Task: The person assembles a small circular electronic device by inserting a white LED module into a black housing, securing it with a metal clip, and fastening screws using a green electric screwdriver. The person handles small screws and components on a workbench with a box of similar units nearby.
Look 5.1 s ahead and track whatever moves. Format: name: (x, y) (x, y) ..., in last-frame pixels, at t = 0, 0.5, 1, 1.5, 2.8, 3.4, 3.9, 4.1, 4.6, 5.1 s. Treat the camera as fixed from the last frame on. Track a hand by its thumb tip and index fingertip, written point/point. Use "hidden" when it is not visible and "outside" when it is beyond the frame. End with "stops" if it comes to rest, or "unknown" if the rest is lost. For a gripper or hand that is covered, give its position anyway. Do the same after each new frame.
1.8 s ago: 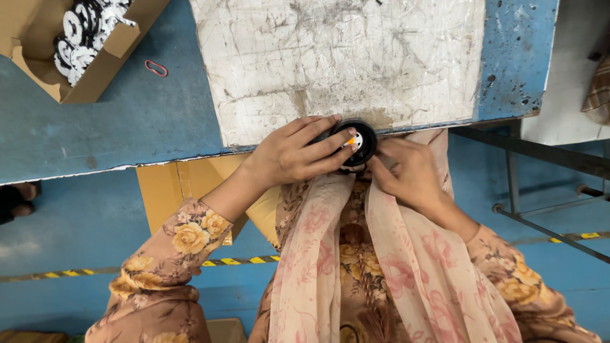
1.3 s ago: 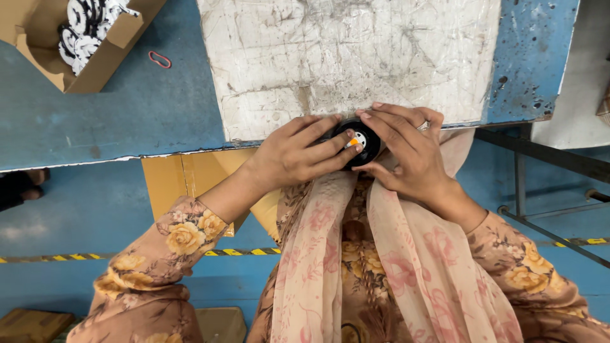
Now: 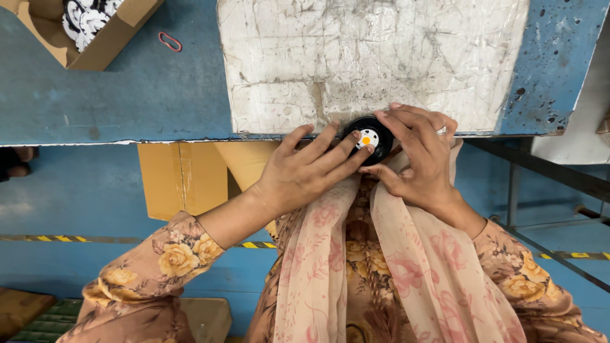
small black screw: hidden (412, 8) (412, 8) (412, 8) (412, 8) (412, 8) outside outside hidden hidden
left hand: (340, 163)/(366, 149) (340, 158)/(365, 144) (343, 151)/(364, 142) (349, 151)/(365, 139) (343, 152)/(368, 141) (339, 151)/(367, 142) (336, 148)/(368, 138) (338, 148)/(371, 139) stops
right hand: (361, 170)/(382, 114) (366, 168)/(381, 111) (373, 160)/(380, 108) (375, 155)/(379, 109) (425, 130)/(433, 128) (455, 12)/outside (434, 5)/outside outside (539, 24)/(549, 5) (526, 32)/outside

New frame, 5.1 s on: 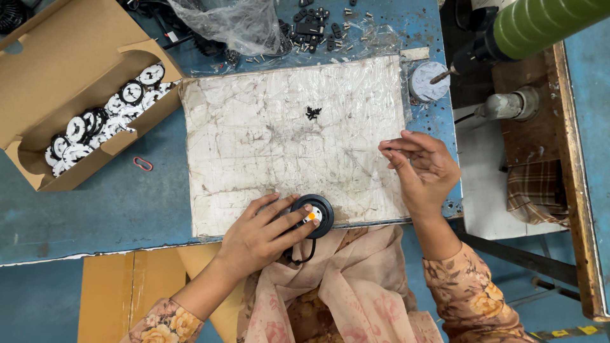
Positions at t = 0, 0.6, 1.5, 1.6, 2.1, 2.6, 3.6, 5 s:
black round housing with LED module and cable: (313, 215) (312, 213) (310, 212) (309, 212) (308, 212) (308, 211) (310, 197) (299, 192)
green electric screwdriver: (534, 27) (521, 30) (522, 49) (512, 51) (509, 53) (536, 60) hidden hidden
silver double-ended screwdriver bit: (439, 77) (433, 73) (419, 94) (411, 99) (410, 100) (436, 100) hidden hidden
left hand: (289, 234)/(315, 221) (289, 233)/(314, 221) (292, 233)/(314, 220) (292, 233)/(313, 220) (293, 232)/(313, 221) (291, 230)/(314, 218) (292, 205)/(306, 191) (277, 208)/(269, 196)
right hand: (392, 149)/(407, 131) (419, 86)/(426, 68) (411, 102)/(416, 89) (402, 108)/(404, 96) (399, 111)/(402, 98) (418, 108)/(425, 98) (432, 230)/(429, 224) (358, 145)/(358, 139)

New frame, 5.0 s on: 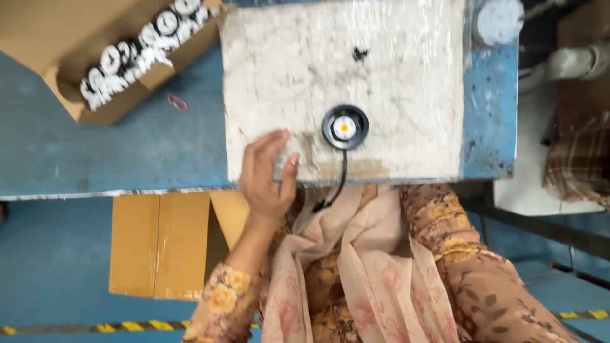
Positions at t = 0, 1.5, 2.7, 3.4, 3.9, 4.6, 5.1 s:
silver double-ended screwdriver bit: hidden hidden hidden (491, 160) (482, 161) (367, 29) (367, 29)
thin dark screwdriver bit: hidden (405, 189) hidden hidden hidden hidden (351, 115)
left hand: (295, 152)/(286, 137) (305, 182)/(303, 171) (357, 207)/(369, 207) (464, 131)/(479, 127) (429, 146)/(421, 142) outside (304, 126)/(306, 109)
right hand: (385, 89)/(386, 82) (413, 202)/(410, 189) unknown

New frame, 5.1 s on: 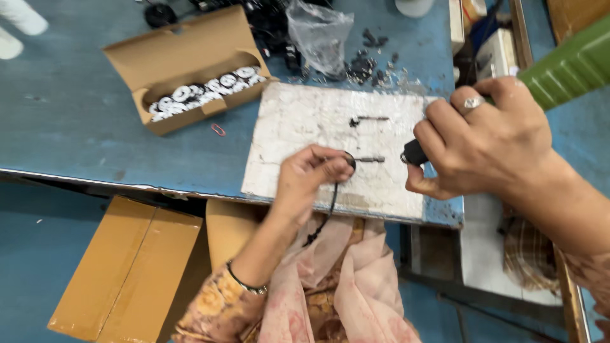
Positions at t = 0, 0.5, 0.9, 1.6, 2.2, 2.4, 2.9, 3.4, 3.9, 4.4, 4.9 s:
green electric screwdriver: (534, 91) (523, 84) (523, 108) (556, 94) (556, 108) (547, 99) (543, 56) (526, 138) (515, 179) (508, 180) (502, 176)
thin dark screwdriver bit: (369, 159) (385, 164) (398, 172) (434, 159) (442, 161) (434, 157) (464, 107) (413, 179) (406, 193) (403, 194) (401, 194)
small black screw: (375, 147) (375, 147) (375, 147) (375, 147) (375, 147) hidden hidden hidden (392, 198) (390, 198) (386, 192)
left hand: (342, 160)/(343, 153) (363, 175)/(365, 169) (390, 180)/(389, 173) (358, 123)/(358, 113) (360, 130)/(358, 123) (367, 150)/(368, 145) (367, 128)/(373, 117) (379, 182)/(386, 178) (384, 202)/(392, 197) (386, 203)/(391, 195) (381, 202)/(380, 175)
right hand: (408, 151)/(450, 130) (402, 142)/(445, 129) (409, 161)/(456, 141) (462, 148)/(499, 118) (472, 148)/(502, 127) (464, 145)/(490, 118) (498, 82)/(508, 56) outside/(562, 88) outside/(581, 140) outside/(566, 154) outside/(559, 159)

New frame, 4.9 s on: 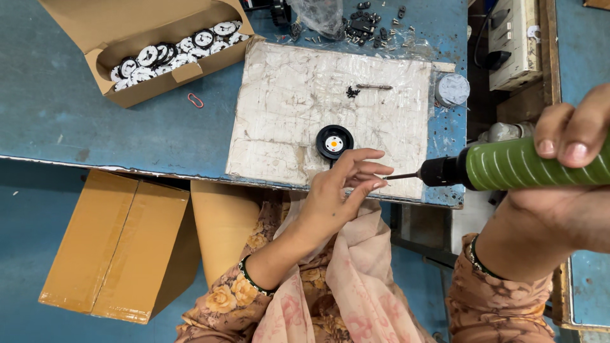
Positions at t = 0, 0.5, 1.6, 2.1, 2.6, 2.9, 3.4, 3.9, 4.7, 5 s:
green electric screwdriver: (524, 164) (500, 146) hidden hidden (470, 150) (470, 135) hidden hidden hidden hidden
thin dark screwdriver bit: (401, 176) (395, 161) hidden hidden (399, 163) (407, 156) hidden hidden hidden (428, 110)
small black screw: (385, 178) (377, 158) hidden hidden (383, 160) (390, 150) hidden hidden hidden hidden
left hand: (377, 183)/(377, 152) (328, 174)/(326, 146) (316, 165)/(328, 158) (314, 168)/(327, 163) (316, 165)/(326, 159) (328, 168)/(338, 152) (329, 167)/(341, 154) (326, 172)/(341, 158) (330, 171)/(341, 160) (332, 171)/(341, 159)
right hand: outside/(603, 150) outside/(567, 145) unknown

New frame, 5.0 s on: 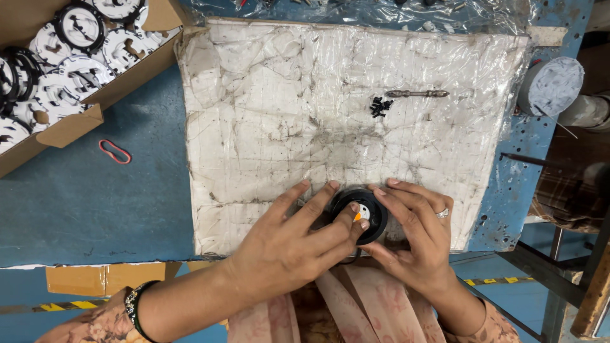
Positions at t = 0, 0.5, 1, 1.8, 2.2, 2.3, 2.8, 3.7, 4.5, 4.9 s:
green electric screwdriver: hidden hidden hidden (535, 281) (528, 271) (528, 270) (532, 269) (508, 259) (482, 276) (503, 248)
thin dark screwdriver bit: (524, 159) hidden hidden (414, 212) (414, 210) (414, 209) (419, 204) (412, 199) (399, 206) (410, 192)
right hand: (355, 243)/(380, 191) (354, 242)/(380, 189) (438, 323)/(472, 256) outside outside outside outside (577, 298)/outside (522, 328)/outside (576, 291)/(603, 310)

